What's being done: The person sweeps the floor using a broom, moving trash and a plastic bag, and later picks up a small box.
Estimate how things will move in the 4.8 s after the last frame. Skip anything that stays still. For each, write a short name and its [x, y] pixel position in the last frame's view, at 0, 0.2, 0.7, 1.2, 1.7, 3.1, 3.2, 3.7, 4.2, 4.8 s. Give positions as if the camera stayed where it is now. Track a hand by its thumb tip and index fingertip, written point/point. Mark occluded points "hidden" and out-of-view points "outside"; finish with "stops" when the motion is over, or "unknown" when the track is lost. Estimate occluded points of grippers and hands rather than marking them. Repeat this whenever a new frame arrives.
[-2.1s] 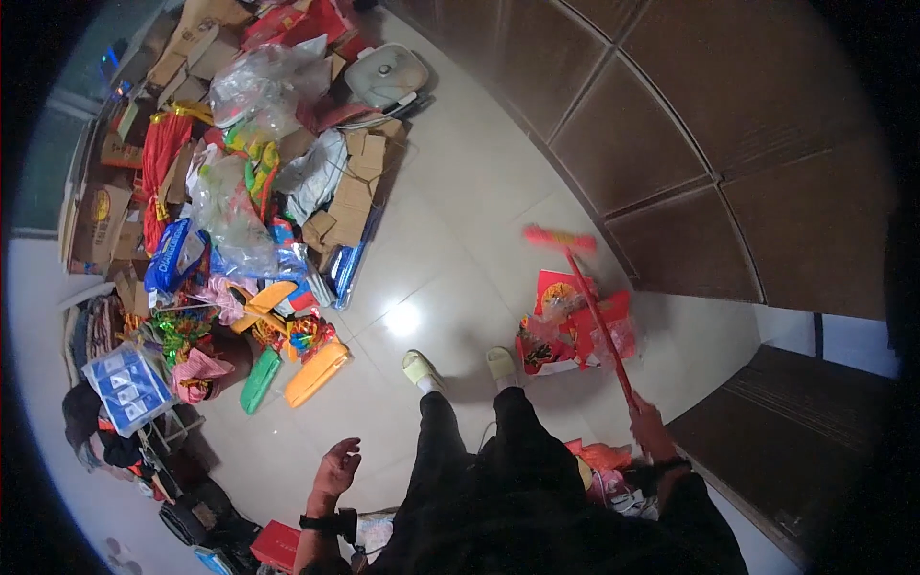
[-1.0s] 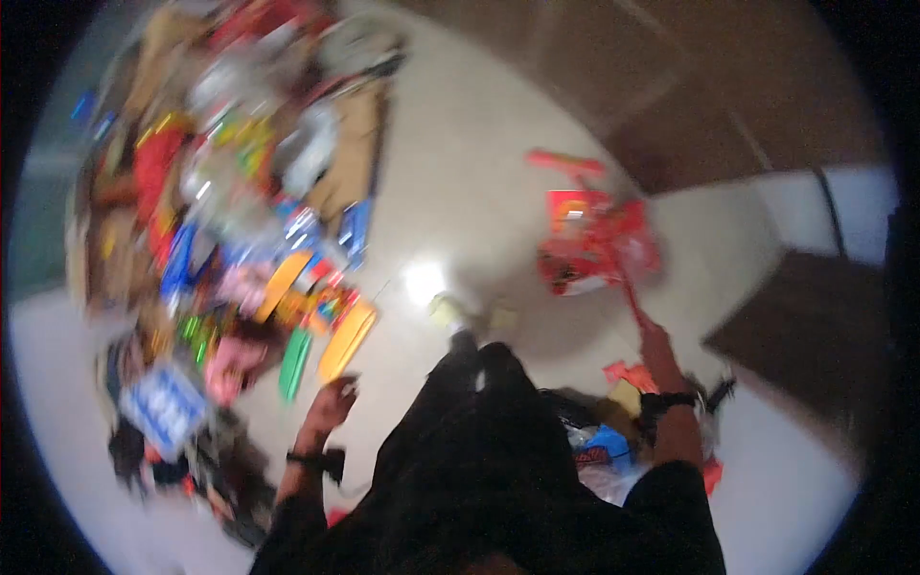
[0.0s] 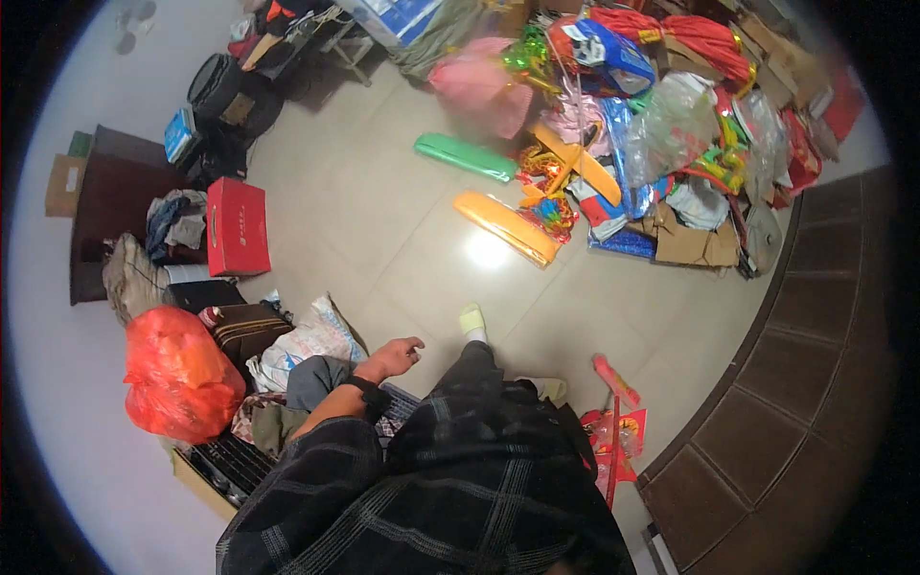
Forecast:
red broom: [615, 448] [606, 407] [485, 265] [376, 172] [353, 119] [280, 97] [283, 103] [267, 109] [240, 140] [231, 144]
left hand: [416, 355]/[421, 344] [394, 345]/[399, 336] [375, 359]/[376, 350] [379, 400]/[377, 394] [353, 372]/[350, 368] [266, 264]/[270, 268] [271, 268]/[276, 272] [270, 284]/[273, 284] [238, 305]/[242, 305] [235, 312]/[242, 313]
right hand: [609, 465]/[613, 454] [600, 461]/[602, 452] [607, 362]/[608, 362] [461, 174]/[447, 165] [403, 127]/[403, 122] [300, 105]/[300, 99] [307, 105]/[305, 100] [283, 121]/[284, 114] [254, 151]/[255, 145] [244, 154]/[245, 149]

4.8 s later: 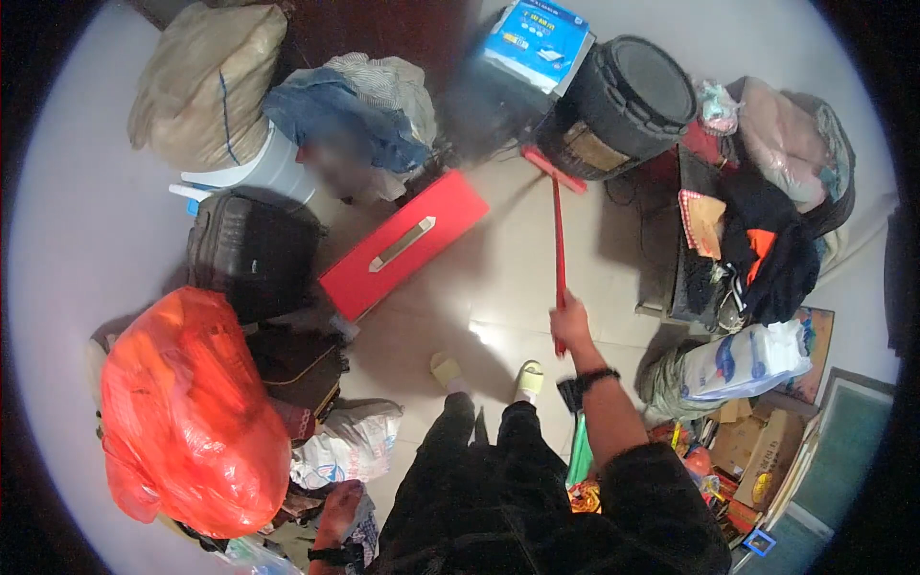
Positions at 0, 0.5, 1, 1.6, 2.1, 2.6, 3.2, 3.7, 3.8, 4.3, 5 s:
red broom: [559, 240] [569, 281] [577, 286] [546, 265] [566, 252] [585, 279] [580, 266] [575, 353] [581, 371] [637, 282] [638, 316]
left hand: [357, 489]/[357, 482] [351, 478]/[351, 468] [357, 487]/[356, 478] [355, 487]/[355, 479] [352, 485]/[353, 476] [377, 489]/[375, 480] [394, 494]/[391, 483] [392, 484]/[391, 476] [401, 478]/[399, 469] [403, 483]/[399, 473] [417, 486]/[413, 476]
right hand: [553, 309]/[559, 288] [572, 374]/[579, 344] [587, 394]/[594, 362] [564, 355]/[568, 328] [573, 327]/[576, 310] [598, 371]/[603, 344] [600, 346]/[603, 319] [612, 456]/[611, 425] [619, 476]/[621, 446] [630, 341]/[635, 320] [617, 374]/[626, 357]

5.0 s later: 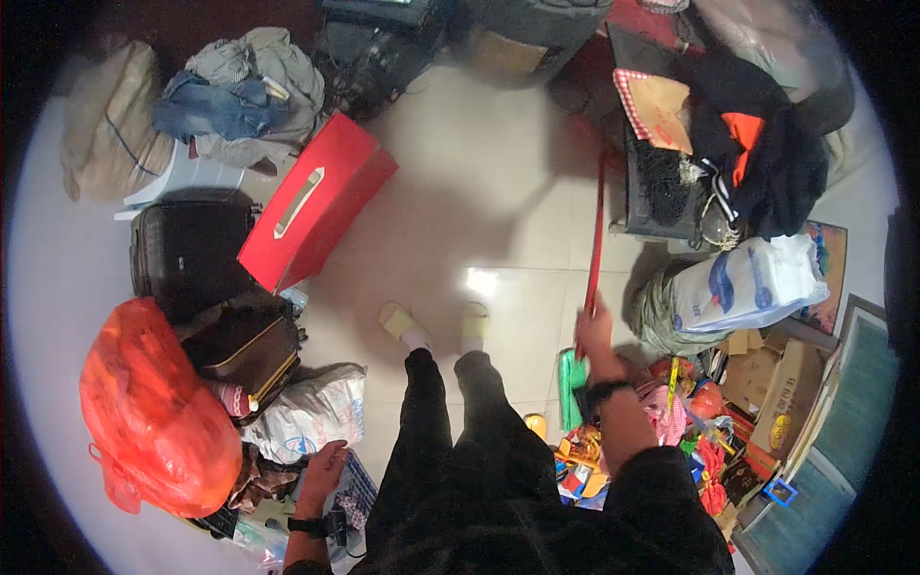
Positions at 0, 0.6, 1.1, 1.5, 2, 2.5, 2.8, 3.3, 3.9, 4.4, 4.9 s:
red broom: [598, 237] [559, 298] [609, 289] [569, 348] [613, 257] [567, 288] [590, 276] [606, 253] [538, 331] [537, 316] [577, 290]
long clear plastic bag: hidden hidden hidden hidden hidden hidden hidden hidden [552, 205] [501, 281] [501, 281]
left hand: [344, 455]/[343, 444] [330, 444]/[330, 431] [334, 422]/[338, 407] [358, 413]/[361, 398] [349, 434]/[352, 418] [351, 422]/[354, 406] [352, 419]/[356, 403] [355, 414]/[360, 399] [353, 415]/[357, 399] [349, 424]/[351, 407] [348, 421]/[351, 404]
right hand: [579, 311]/[590, 289] [567, 436]/[574, 406] [596, 375]/[604, 353] [573, 477]/[585, 449] [605, 334]/[612, 317] [564, 405]/[578, 379] [576, 393]/[590, 368] [580, 320]/[592, 306] [538, 456]/[546, 428] [565, 476]/[575, 448] [594, 401]/[593, 383]

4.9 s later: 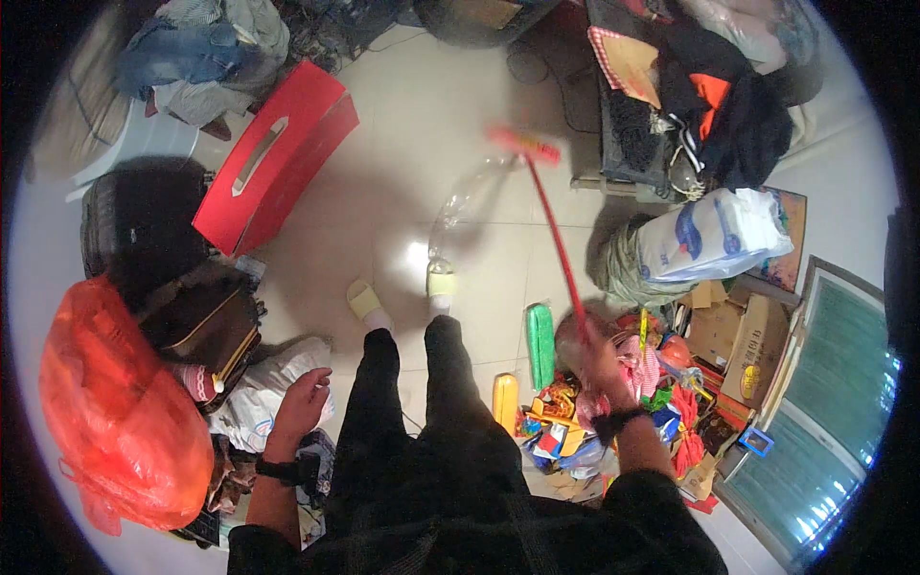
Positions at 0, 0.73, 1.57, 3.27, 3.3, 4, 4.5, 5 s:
red broom: [555, 233] [579, 230] [568, 319] [572, 304] [569, 305] [587, 292] [620, 259] [601, 256]
left hand: [326, 388]/[328, 369] [326, 396]/[330, 379] [356, 383]/[359, 363] [312, 404]/[320, 386] [308, 401]/[316, 384] [300, 389]/[309, 374] [323, 392]/[330, 377] [336, 399]/[340, 385]
right hand: [581, 344]/[578, 325] [572, 317]/[579, 294] [548, 436]/[559, 411] [533, 384]/[544, 369] [530, 392]/[545, 373] [551, 381]/[564, 366] [586, 307]/[597, 296] [582, 310]/[587, 296]

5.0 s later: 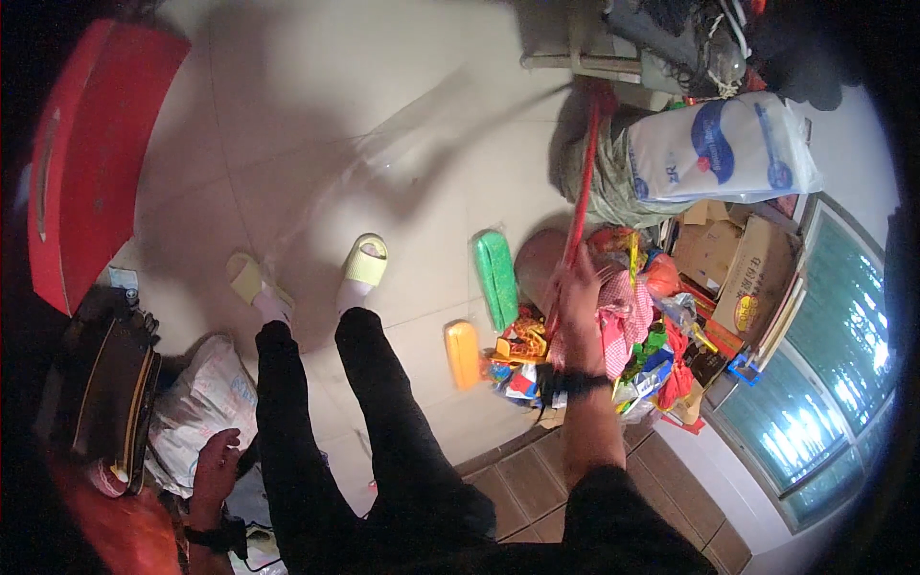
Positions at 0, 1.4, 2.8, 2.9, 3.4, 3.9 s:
red broom: [588, 175] [584, 159] [631, 146] [626, 157] [547, 309] [555, 244]
left hand: [235, 454]/[235, 433] [182, 417]/[185, 404] [190, 420]/[191, 398] [178, 421]/[180, 399] [124, 423]/[125, 403] [115, 439]/[115, 414]
right hand: [562, 263]/[568, 238] [547, 257]/[534, 282] [604, 187]/[592, 202] [588, 212]/[569, 229] [482, 476]/[477, 469] [480, 364]/[492, 341]

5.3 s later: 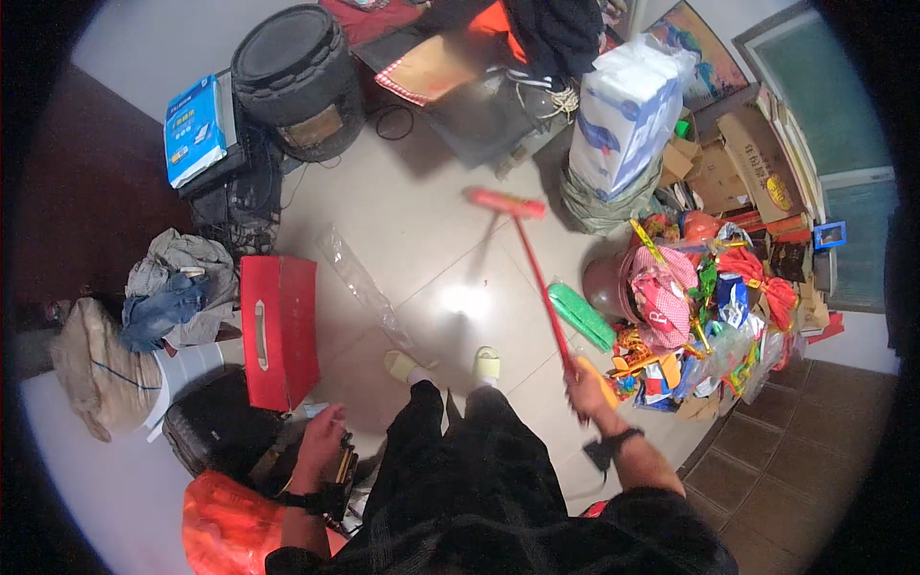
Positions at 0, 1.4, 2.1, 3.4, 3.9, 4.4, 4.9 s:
red broom: [542, 287] [541, 354] [525, 350] [434, 297] [411, 243] [399, 299] [479, 346]
left hand: [339, 422]/[340, 404] [436, 493]/[428, 480] [456, 526]/[447, 516] [473, 520]/[461, 514] [568, 469]/[554, 467] [599, 441]/[585, 442] [617, 434]/[607, 436]
right hand: [566, 373]/[564, 356] [608, 421]/[599, 399] [592, 397]/[581, 384] [513, 326]/[497, 299] [495, 247]/[470, 236] [485, 268]/[459, 267] [563, 287]/[529, 288]

